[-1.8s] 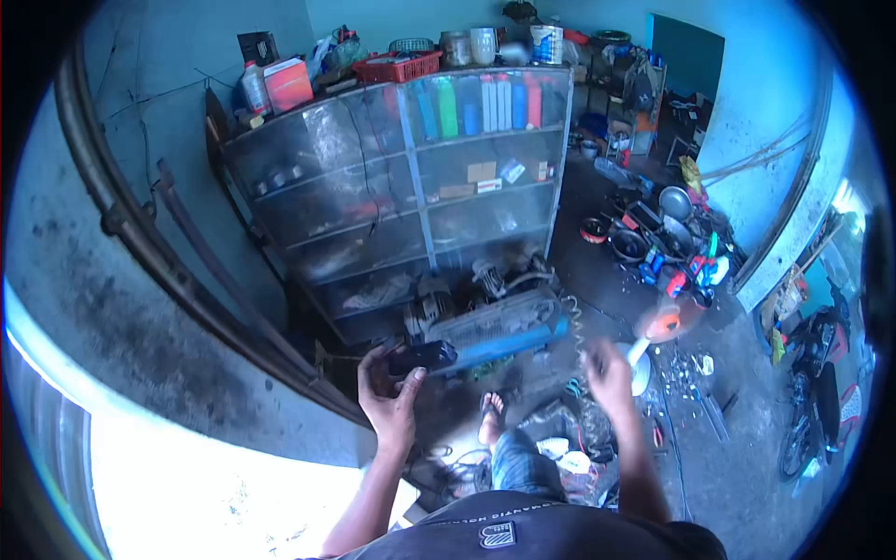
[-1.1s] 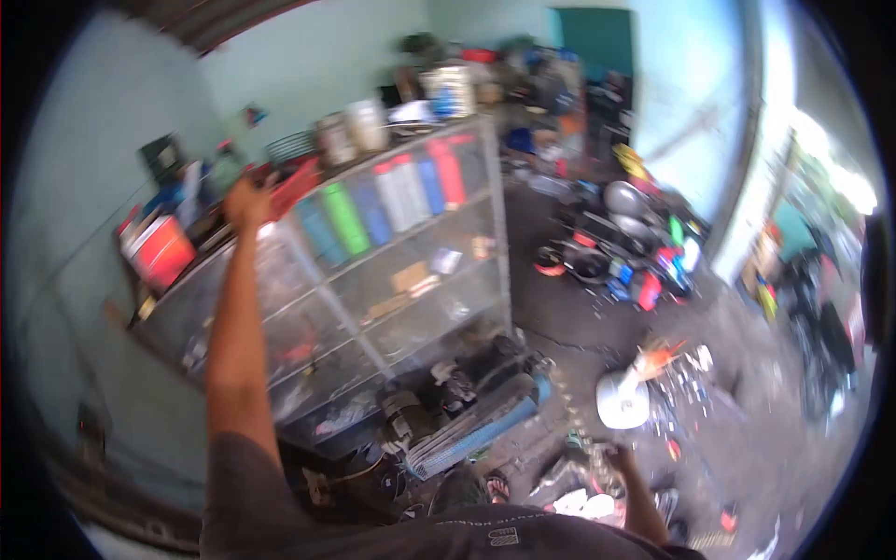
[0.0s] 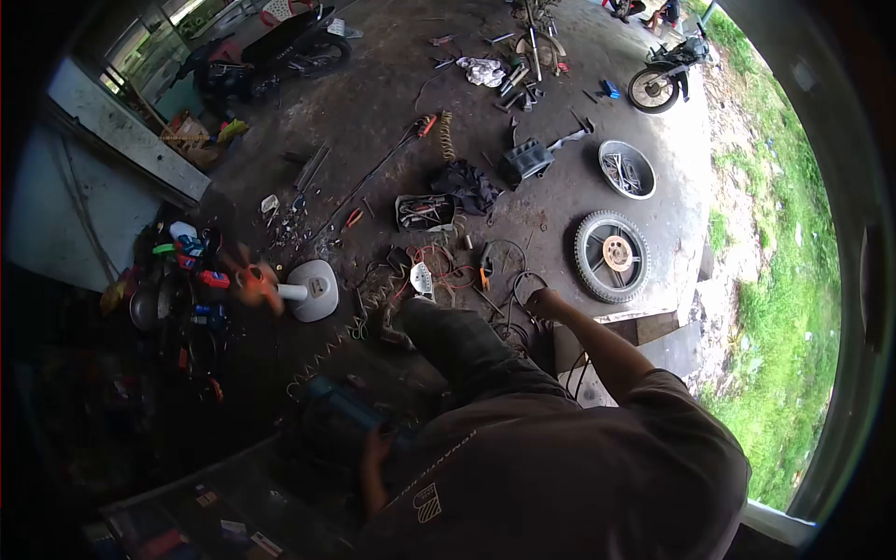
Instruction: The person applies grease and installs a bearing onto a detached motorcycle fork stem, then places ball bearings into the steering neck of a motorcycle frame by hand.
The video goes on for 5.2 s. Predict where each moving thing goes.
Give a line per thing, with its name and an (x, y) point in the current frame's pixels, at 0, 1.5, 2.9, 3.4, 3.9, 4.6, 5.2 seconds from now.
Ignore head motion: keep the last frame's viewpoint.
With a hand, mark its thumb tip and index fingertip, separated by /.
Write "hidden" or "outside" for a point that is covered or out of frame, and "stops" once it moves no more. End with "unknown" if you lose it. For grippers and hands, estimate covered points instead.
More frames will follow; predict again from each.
left hand: (397, 431)/(389, 422) (458, 84)/(454, 89) (543, 27)/(543, 30) (574, 31)/(570, 33) (587, 24)/(585, 27) (519, 51)/(513, 45) (517, 46)/(507, 40)
right hand: (522, 311)/(526, 310) (571, 84)/(572, 90) (606, 11)/(606, 13) (589, 10)/(589, 11) (601, 35)/(598, 37) (557, 27)/(555, 27) (550, 19)/(548, 16)

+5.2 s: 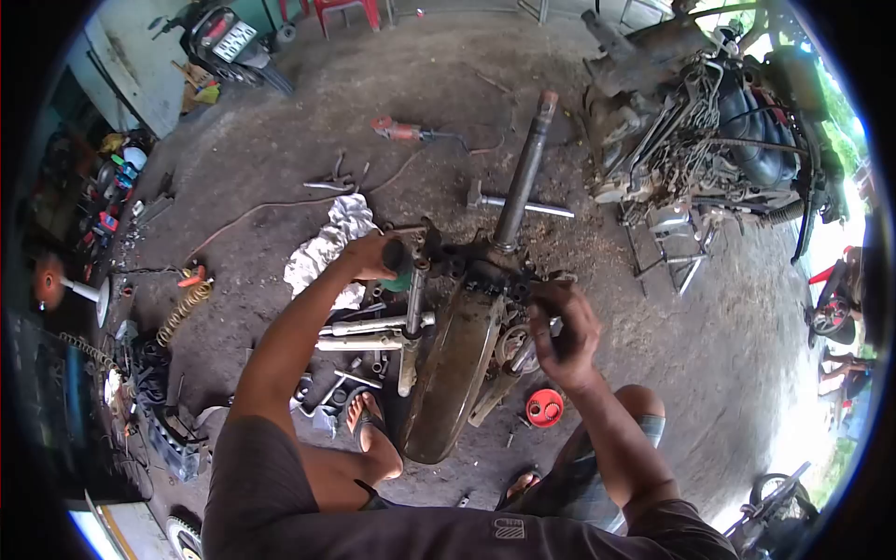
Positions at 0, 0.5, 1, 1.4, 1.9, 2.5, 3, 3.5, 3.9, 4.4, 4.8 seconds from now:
green grease jar: (396, 274) (492, 314) (612, 294) (613, 299) (603, 289) (588, 331) (590, 346) stops
black jar lid: (395, 255) (465, 281) (607, 269) (611, 286) (576, 254) (550, 265) (531, 264) (491, 237) (433, 210) (394, 183) (375, 187)
left hand: (393, 280)/(398, 237) (437, 329)/(506, 229) (618, 303)/(607, 208) (626, 324)/(643, 230) (623, 269)/(569, 200) (543, 319)/(562, 186) (524, 326)/(534, 187) (495, 298)/(488, 158) (445, 257)/(415, 147) (411, 209)/(370, 137) (394, 208)/(354, 144)
right hand: (538, 305)/(538, 287) (475, 362)/(531, 247) (572, 329)/(631, 237) (574, 322)/(627, 248) (578, 322)/(632, 256) (579, 352)/(601, 314) (584, 368)/(595, 335) (580, 366)/(591, 345) (646, 295)/(630, 300) (555, 239)/(535, 227) (513, 253)/(498, 231)

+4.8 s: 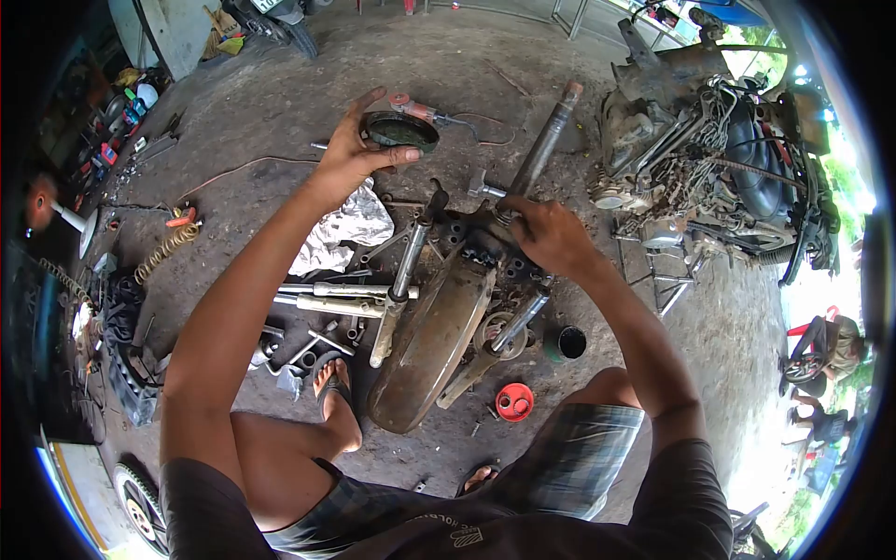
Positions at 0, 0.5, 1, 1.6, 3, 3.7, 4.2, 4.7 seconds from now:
black jar lid: (399, 132) (391, 139) (378, 131) (376, 130) (365, 141) stops
left hand: (414, 153)/(386, 91) (406, 157)/(382, 99) (392, 145)/(365, 99) (389, 144)/(362, 98) (381, 155)/(356, 108) (377, 156)/(353, 110) stops
right hand: (518, 223)/(506, 200) (533, 242)/(517, 207) (537, 242)/(523, 220) (512, 238)/(516, 227) (518, 236)/(496, 202) (552, 219)/(510, 195) (558, 211)/(520, 185) (573, 231)/(568, 202)

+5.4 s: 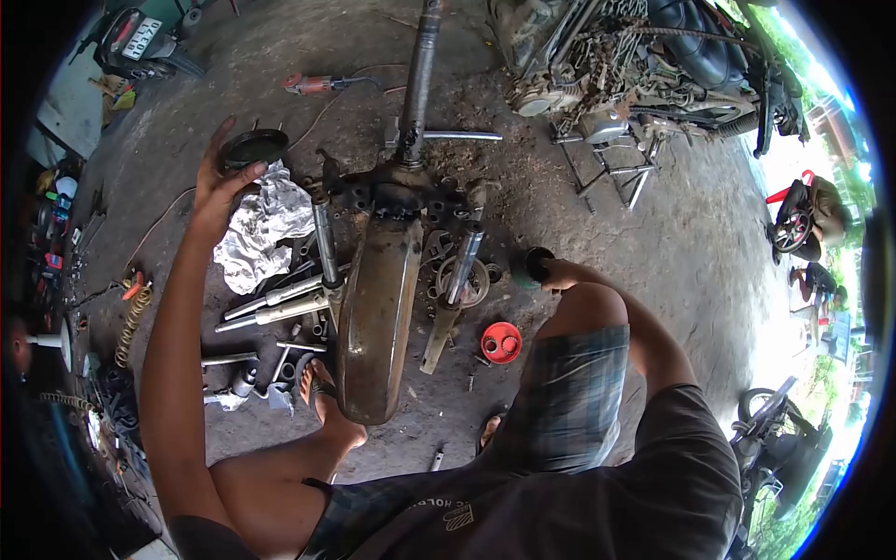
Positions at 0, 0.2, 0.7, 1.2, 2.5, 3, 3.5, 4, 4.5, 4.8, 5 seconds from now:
black jar lid: (253, 150) (263, 151) (259, 151) (252, 145) (244, 152) (244, 145) (387, 128) (589, 205) (582, 270) stops
left hand: (261, 163)/(236, 117) (270, 166)/(245, 122) (268, 166)/(241, 123) (263, 159)/(234, 119) (259, 164)/(230, 122) (265, 163)/(229, 111) (408, 179)/(366, 47) (400, 161)/(347, 56) (402, 120)/(383, 53) (399, 126)/(383, 68) (387, 126)/(380, 83)
right hand: (543, 287)/(536, 267) (543, 289)/(540, 272) (559, 233)/(549, 238) (442, 149)/(447, 172) (434, 133)/(444, 135) (441, 154)/(436, 147) (388, 180)/(431, 68) (574, 221)/(607, 180) (515, 352)/(511, 333) (505, 353)/(504, 332) (511, 339)/(511, 328)

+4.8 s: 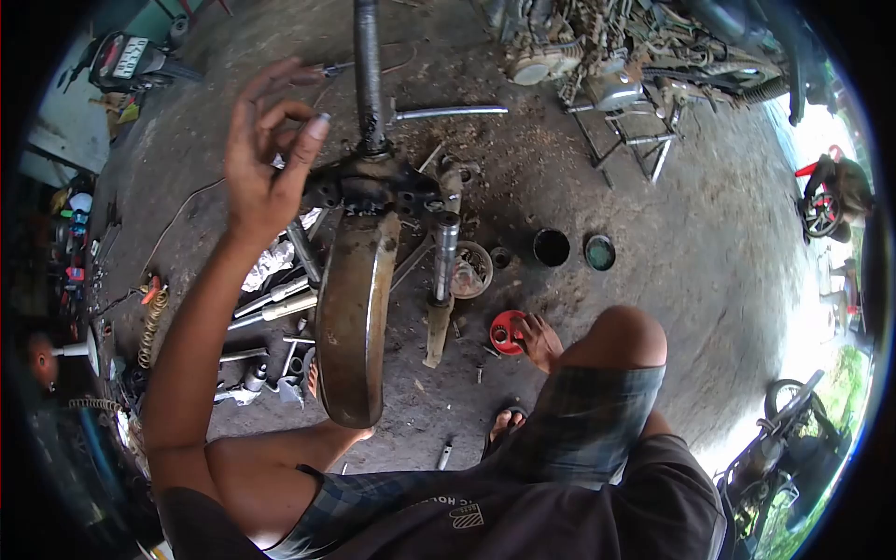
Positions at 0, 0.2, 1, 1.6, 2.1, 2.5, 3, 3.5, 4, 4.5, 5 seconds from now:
ball bearing ring: (518, 333) (522, 328) outside (339, 46) (358, 144) (364, 148) (365, 148) (374, 151) stops
left hand: (322, 122)/(292, 61) (317, 122)/(302, 76) outside (301, 28)/(308, 23) (338, 135)/(341, 118) (354, 155)/(350, 131) (356, 155)/(352, 131) (358, 158)/(350, 125) (364, 155)/(349, 123) (362, 159)/(351, 126) (349, 154)/(342, 113)
right hand: (515, 344)/(514, 322) (520, 330)/(520, 318) outside (388, 50)/(380, 28) (382, 142)/(389, 99) (375, 152)/(389, 101) (377, 152)/(384, 92) (467, 112)/(470, 95) (564, 284)/(557, 248) (561, 271)/(558, 252) (564, 272)/(555, 251)

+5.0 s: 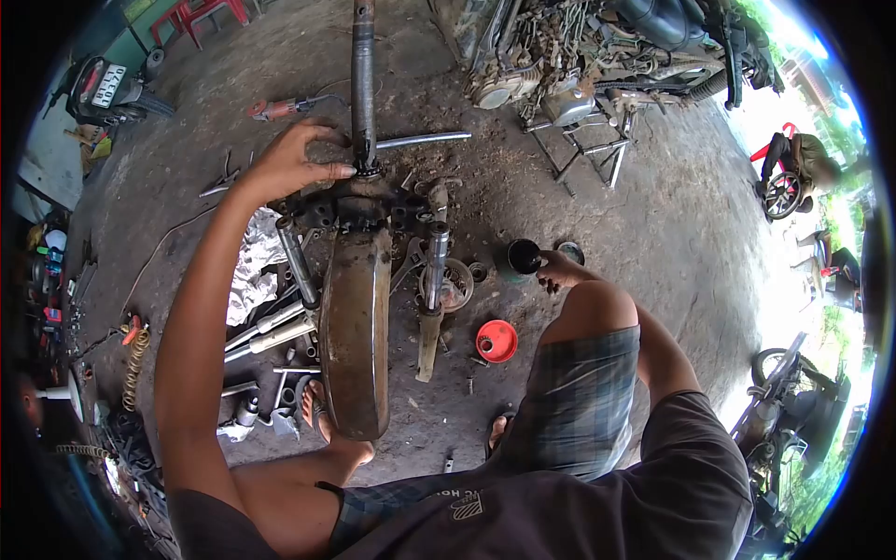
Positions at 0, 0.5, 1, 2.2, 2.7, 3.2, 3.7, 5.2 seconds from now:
left hand: (345, 175)/(334, 139) (339, 175)/(330, 142) (309, 149)/(310, 133) (285, 155)/(286, 140) (281, 161)/(283, 146) (276, 167)/(278, 151) (272, 169)/(272, 155) (268, 170)/(265, 156)
right hand: (539, 277)/(528, 259) (537, 283)/(527, 267) (479, 174)/(452, 144) (404, 186)/(354, 168) (390, 184)/(342, 167) (392, 180)/(349, 168) (393, 171)/(370, 151) (364, 211)/(377, 196)

